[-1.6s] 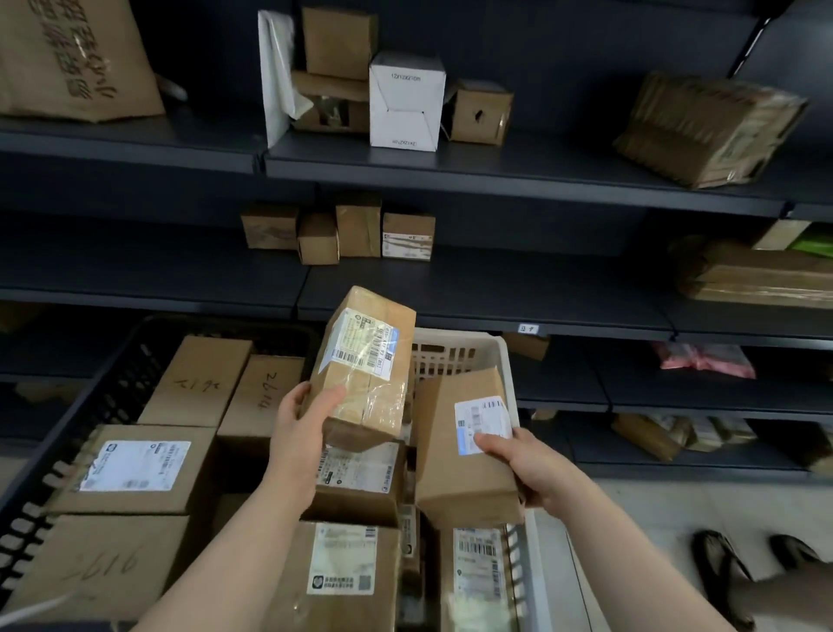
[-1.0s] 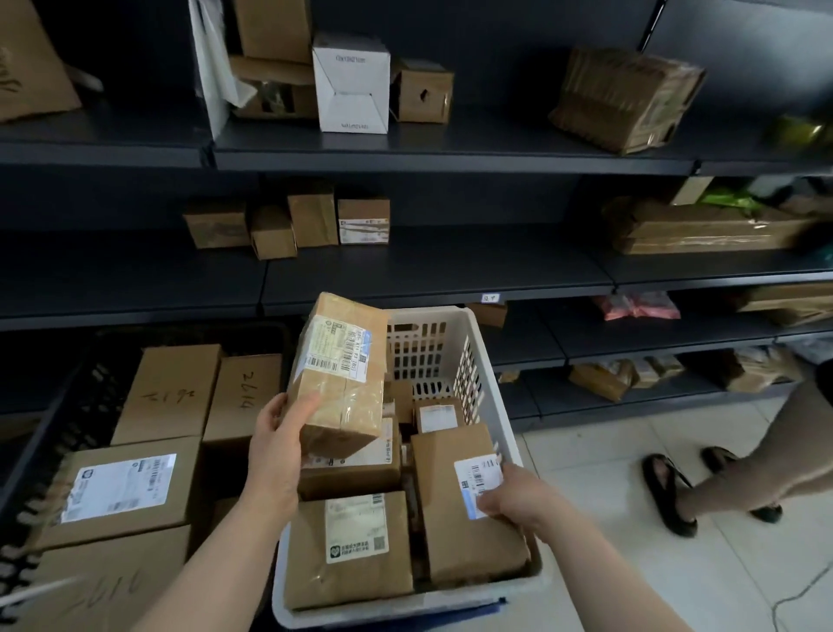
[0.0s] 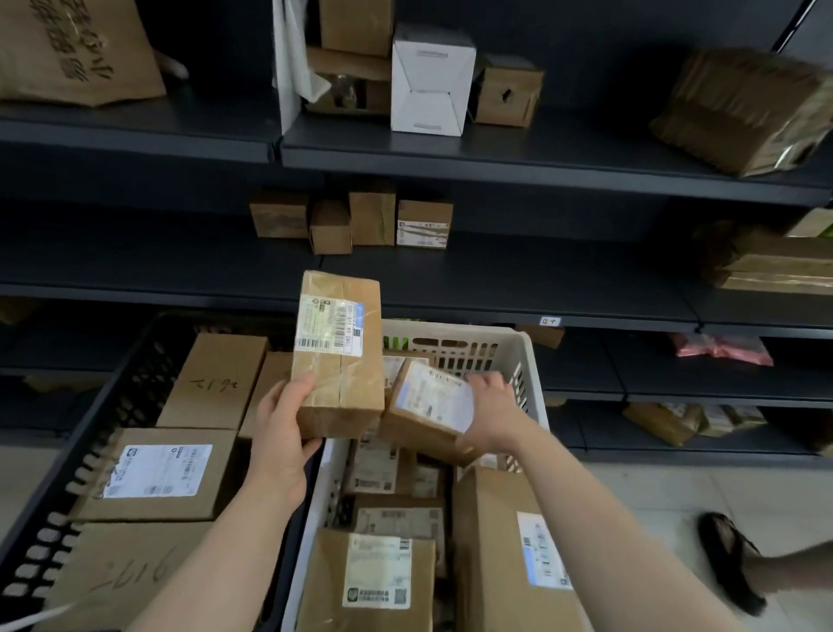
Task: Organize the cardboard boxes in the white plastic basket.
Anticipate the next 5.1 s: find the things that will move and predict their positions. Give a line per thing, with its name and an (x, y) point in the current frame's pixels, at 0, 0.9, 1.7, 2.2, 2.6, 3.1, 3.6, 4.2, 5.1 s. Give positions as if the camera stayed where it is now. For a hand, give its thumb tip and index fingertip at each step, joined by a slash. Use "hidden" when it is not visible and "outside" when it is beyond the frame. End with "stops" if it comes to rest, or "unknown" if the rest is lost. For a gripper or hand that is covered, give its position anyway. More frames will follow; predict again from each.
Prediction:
taped cardboard box with yellowish barcode label: (338, 352) (383, 304) (384, 305) (389, 320) (405, 382) (409, 415) (400, 412) stops
long cardboard box with blue-white label: (517, 554) (517, 554) (517, 554) (517, 554) (517, 554) (517, 554) (517, 554) (516, 562) (498, 449)
small cardboard box with wide white label: (431, 408) (461, 383) (465, 390) (465, 390) (477, 375) stops
left hand: (310, 374)/(302, 372) (368, 317)/(355, 323) (368, 319)/(356, 323) (372, 336)/(356, 333) (397, 420)/(360, 357) (383, 453)/(370, 383) (362, 431)/(368, 401) (453, 471)/(436, 454) (471, 453)/(465, 431)
right hand: (455, 447)/(467, 375) (486, 387)/(479, 345) (491, 390)/(485, 357) (490, 396)/(482, 352) (457, 324)/(444, 342) (444, 404)/(449, 401) (443, 416)/(439, 420) (497, 462)/(505, 455) (496, 484)/(513, 455)

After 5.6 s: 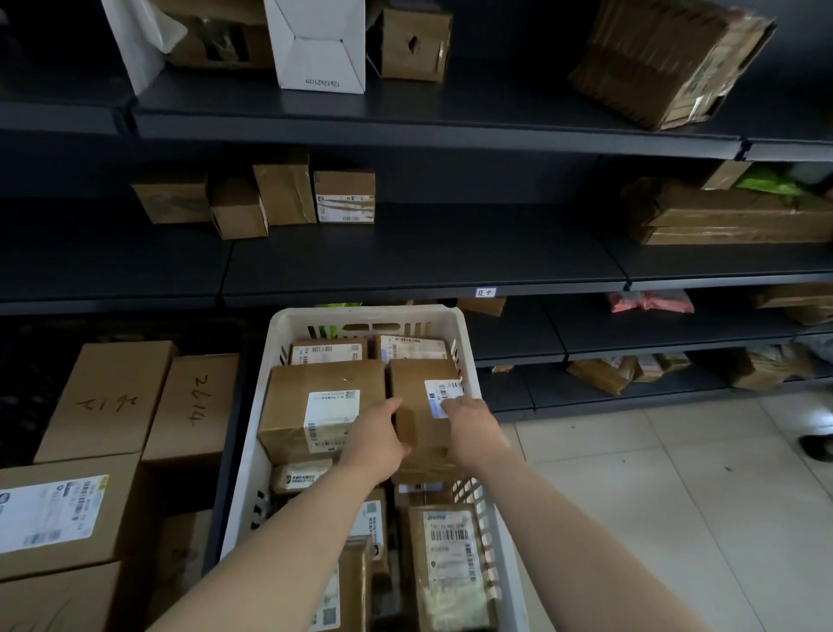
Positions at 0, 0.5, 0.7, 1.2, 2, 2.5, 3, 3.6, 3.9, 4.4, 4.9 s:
long cardboard box with blue-white label: (428, 414) (423, 419) (419, 429) (408, 452) stops
cardboard box with pale QR-code label: (338, 589) (338, 589) (338, 589) (325, 582) (436, 490) (459, 512) (446, 501) (400, 521) (390, 522) (383, 526) (378, 536)
small taped box with yellow-marked white label: (368, 521) (368, 521) (368, 521) (368, 521) (324, 546) (342, 544) (300, 556) (263, 585) (260, 585) (247, 600) (247, 600)
left hand: (406, 445)/(400, 395) (392, 444)/(409, 416) (378, 444)/(391, 415) (284, 528)/(255, 560) (324, 573)/(316, 543) (332, 609)/(317, 495) (351, 566)/(299, 505) (321, 553)/(273, 512) (306, 578)/(274, 529) outside/(355, 492) outside/(337, 483)
right hand: (462, 436)/(446, 405) (444, 448)/(430, 415) (435, 459)/(429, 426) (335, 600)/(360, 552) (446, 487)/(452, 504) (472, 502)/(473, 511) (453, 520)/(476, 526) (391, 555)/(422, 565) (388, 550)/(401, 576) (414, 540)/(399, 539) (369, 552)/(386, 555)

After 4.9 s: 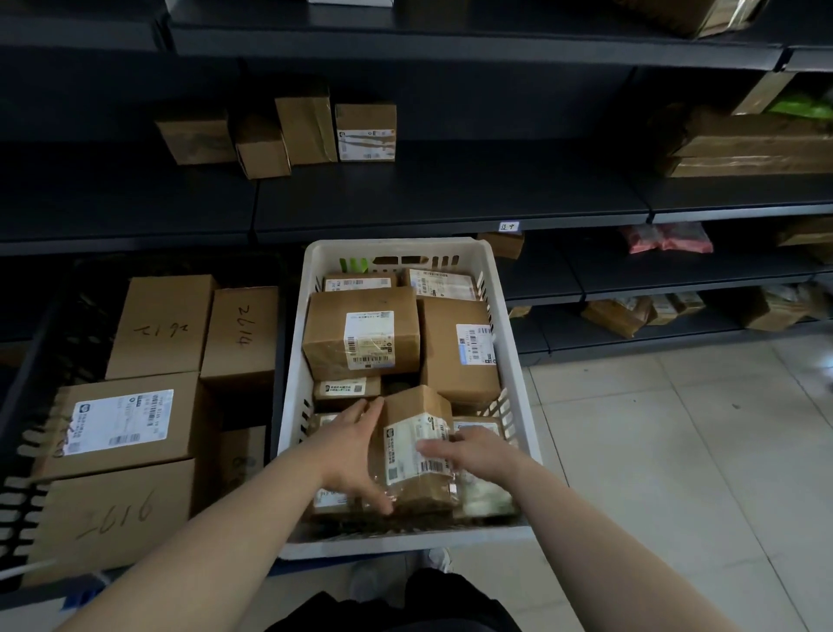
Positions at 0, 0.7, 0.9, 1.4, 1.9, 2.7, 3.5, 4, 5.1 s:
left hand: (392, 511)/(382, 391) (383, 507)/(367, 387) (393, 511)/(370, 388) (396, 519)/(379, 422) (389, 470)/(389, 437) (395, 446)/(384, 422) (347, 512)/(353, 402) (351, 516)/(370, 407) (348, 510)/(378, 387)
right hand: (417, 441)/(430, 449) (432, 432)/(427, 442) (433, 428)/(424, 447) (413, 480)/(418, 381) (432, 483)/(428, 385) (441, 424)/(438, 436) (441, 425)/(434, 418) (427, 446)/(441, 391) (440, 528)/(427, 395)

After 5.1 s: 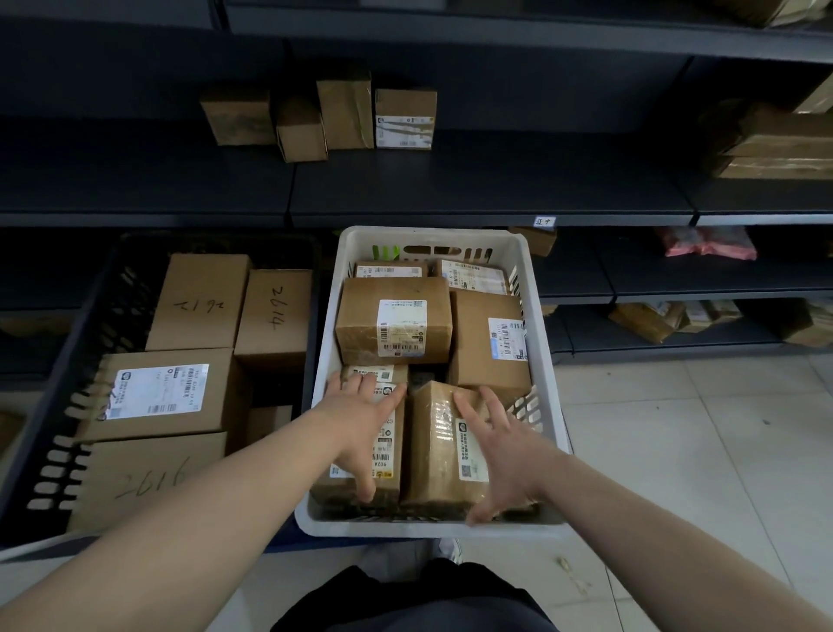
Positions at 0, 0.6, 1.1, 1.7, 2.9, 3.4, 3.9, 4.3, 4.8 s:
left hand: (373, 493)/(407, 376) (380, 498)/(409, 381) (377, 506)/(403, 388) (416, 457)/(400, 378) (415, 465)/(396, 381) (440, 473)/(423, 380) (458, 482)/(421, 381) (465, 477)/(436, 372) (385, 505)/(414, 379)
right hand: (464, 519)/(457, 387) (452, 513)/(429, 389) (452, 518)/(423, 394) (461, 494)/(457, 393) (504, 509)/(486, 399) (498, 506)/(482, 398) (498, 507)/(481, 395) (492, 502)/(481, 393) (453, 507)/(425, 389)

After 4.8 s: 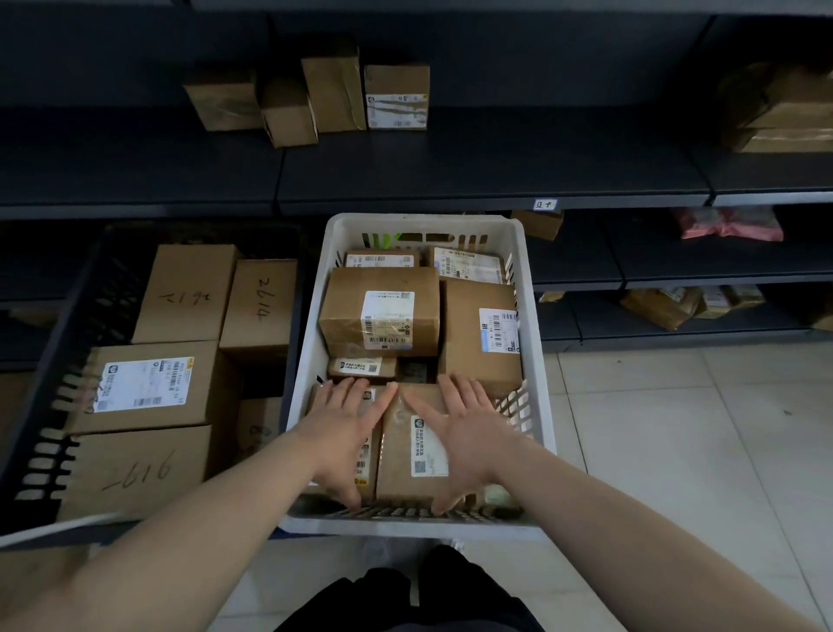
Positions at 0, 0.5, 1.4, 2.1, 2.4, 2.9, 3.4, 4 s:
cardboard box with pale QR-code label: (419, 444) (449, 395) (486, 334) stops
small taped box with yellow-marked white label: (342, 442) (344, 427) (349, 436) (352, 446) (355, 450) stops
flat taped box with long white label: (495, 494) (495, 494) (464, 455) (439, 459) (434, 457) (436, 457) (427, 460) (429, 460)
left hand: (363, 502)/(395, 374) (370, 482)/(386, 348) (369, 490)/(388, 369) (366, 506)/(390, 389) (367, 506)/(390, 393) (373, 506)/(394, 392) (374, 509)/(390, 393) (414, 458)/(416, 394)
right hand: (432, 505)/(406, 384) (462, 461)/(443, 331) (485, 493)/(462, 418) (429, 508)/(429, 395) (424, 491)/(446, 402) (428, 465)/(449, 459) (438, 461)/(438, 459) (454, 440)/(460, 446)

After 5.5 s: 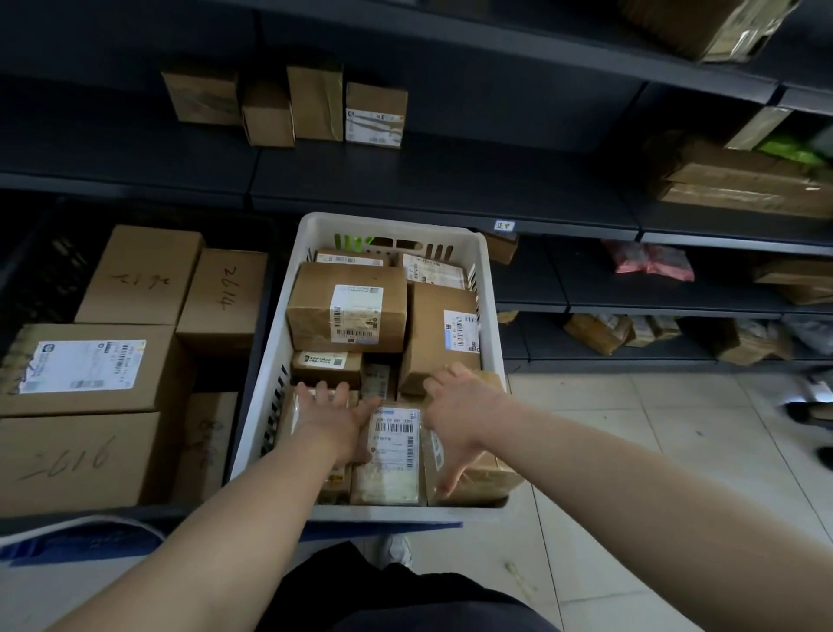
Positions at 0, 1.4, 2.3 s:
cardboard box with pale QR-code label: (471, 443) (463, 439) (455, 454)
left hand: (374, 452)/(378, 388) (373, 453)/(380, 388) (365, 461)/(360, 412)
right hand: (435, 496)/(431, 423) (449, 488)/(445, 409) (441, 453)/(443, 447)

